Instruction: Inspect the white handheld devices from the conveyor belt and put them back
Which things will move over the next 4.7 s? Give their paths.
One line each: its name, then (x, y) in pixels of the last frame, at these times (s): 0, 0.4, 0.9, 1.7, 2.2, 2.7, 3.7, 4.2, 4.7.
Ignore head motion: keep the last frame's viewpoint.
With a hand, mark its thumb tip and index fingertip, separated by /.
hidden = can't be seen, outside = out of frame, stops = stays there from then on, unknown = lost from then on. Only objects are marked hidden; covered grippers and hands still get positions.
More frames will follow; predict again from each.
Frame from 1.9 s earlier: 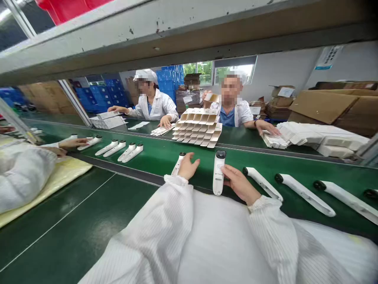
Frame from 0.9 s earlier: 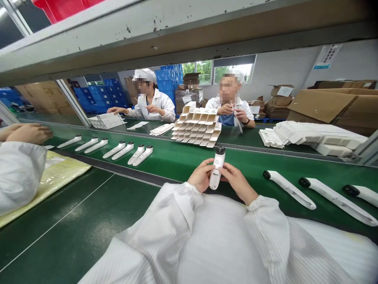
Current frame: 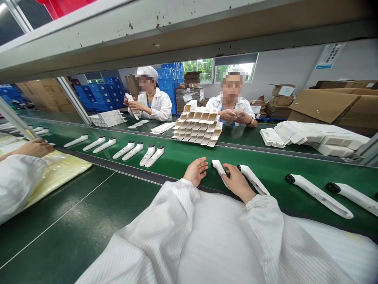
white handheld thermometer: (219, 168) (234, 178) stops
white handheld thermometer: (155, 157) (155, 157) (163, 161) (200, 162) (216, 166) (223, 166) (245, 175) (256, 180) (256, 180)
white handheld thermometer: (148, 155) (148, 155) (148, 155) (148, 155) (148, 155) (189, 158) (220, 168) (222, 174) hidden
white handheld thermometer: (133, 151) (133, 151) (133, 151) (133, 151) (133, 151) (133, 151) (133, 151) (197, 159) (217, 166)
left hand: (204, 160)/(205, 159) (202, 161)/(204, 159) (184, 161)/(183, 155) (199, 153)/(207, 156) (215, 163)/(214, 158) (189, 166)/(188, 158) (214, 162)/(215, 160) (195, 162)/(197, 157) (217, 163)/(216, 160)
right hand: (224, 173)/(222, 166) (203, 192)/(198, 193) (205, 191)/(200, 193) (215, 170)/(213, 169) (215, 169)/(213, 166) (222, 164)/(219, 167) (219, 167)/(215, 164) (219, 168)/(217, 172) (218, 167)/(218, 163)

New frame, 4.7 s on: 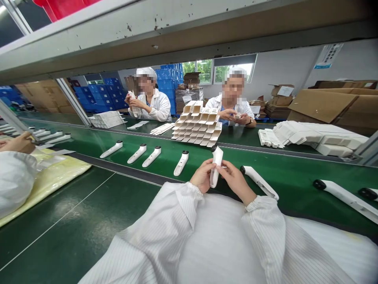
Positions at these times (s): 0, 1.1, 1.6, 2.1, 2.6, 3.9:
white handheld thermometer: (216, 166) (220, 168) (266, 180) (348, 201) stops
white handheld thermometer: (181, 163) (208, 166) (218, 167) (219, 171) (221, 168) (304, 193)
white handheld thermometer: (152, 156) (152, 156) (152, 156) (194, 161) (211, 167) (220, 166)
white handheld thermometer: (137, 154) (137, 154) (137, 154) (137, 154) (137, 154) (210, 164)
left hand: (216, 164)/(215, 160) (208, 159)/(213, 163) (200, 158)/(201, 156) (192, 161)/(196, 158) (210, 161)/(215, 163) (211, 160)/(213, 161)

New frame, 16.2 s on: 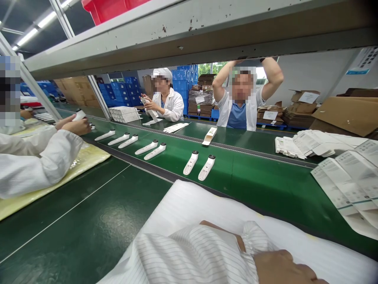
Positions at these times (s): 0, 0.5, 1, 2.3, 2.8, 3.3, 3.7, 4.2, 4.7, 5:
white handheld thermometer: (207, 167) (207, 167) hidden (258, 179) (257, 175) outside stops
white handheld thermometer: (191, 163) (191, 163) (191, 163) (236, 167) (238, 175) (254, 177) (256, 183) (302, 196) outside outside
white handheld thermometer: (155, 151) (155, 151) (155, 151) (155, 151) (155, 151) (155, 151) (226, 168) (256, 176) (257, 181) (248, 174)
white handheld thermometer: (146, 148) (146, 148) (146, 148) (146, 148) (146, 148) (146, 148) (146, 148) (146, 148) (224, 162) (237, 171)

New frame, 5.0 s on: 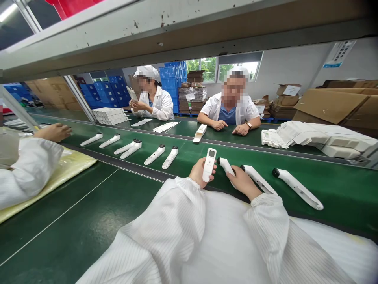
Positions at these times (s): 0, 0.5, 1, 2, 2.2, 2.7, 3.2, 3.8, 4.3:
white handheld thermometer: (226, 166) (248, 174) (280, 186) stops
white handheld thermometer: (209, 164) (222, 168) (225, 172) (261, 178) stops
white handheld thermometer: (170, 157) (170, 157) (198, 159) (225, 168) (227, 172) hidden hidden (267, 181) (267, 181)
white handheld thermometer: (154, 155) (154, 155) (154, 155) (188, 156) (202, 159) (224, 163) (230, 165) (228, 169) hidden
white handheld thermometer: (131, 149) (131, 149) (131, 149) (131, 149) (131, 149) (131, 149) (173, 154) (205, 161) (225, 162)
left hand: (207, 159)/(215, 161) (211, 161)/(212, 159) (195, 161)/(198, 157) (187, 166)/(187, 157) (198, 161)/(202, 158) (219, 164)/(220, 160) (179, 161)/(176, 154) (201, 157)/(209, 158) (217, 160)/(218, 159)
right hand: (227, 172)/(227, 169) (223, 166)/(218, 164) (223, 166)/(221, 171) (225, 165)/(220, 166) (224, 166)/(221, 171) (222, 166)/(220, 161) (227, 163)/(222, 165) (225, 172)/(225, 170) (221, 165)/(219, 162)

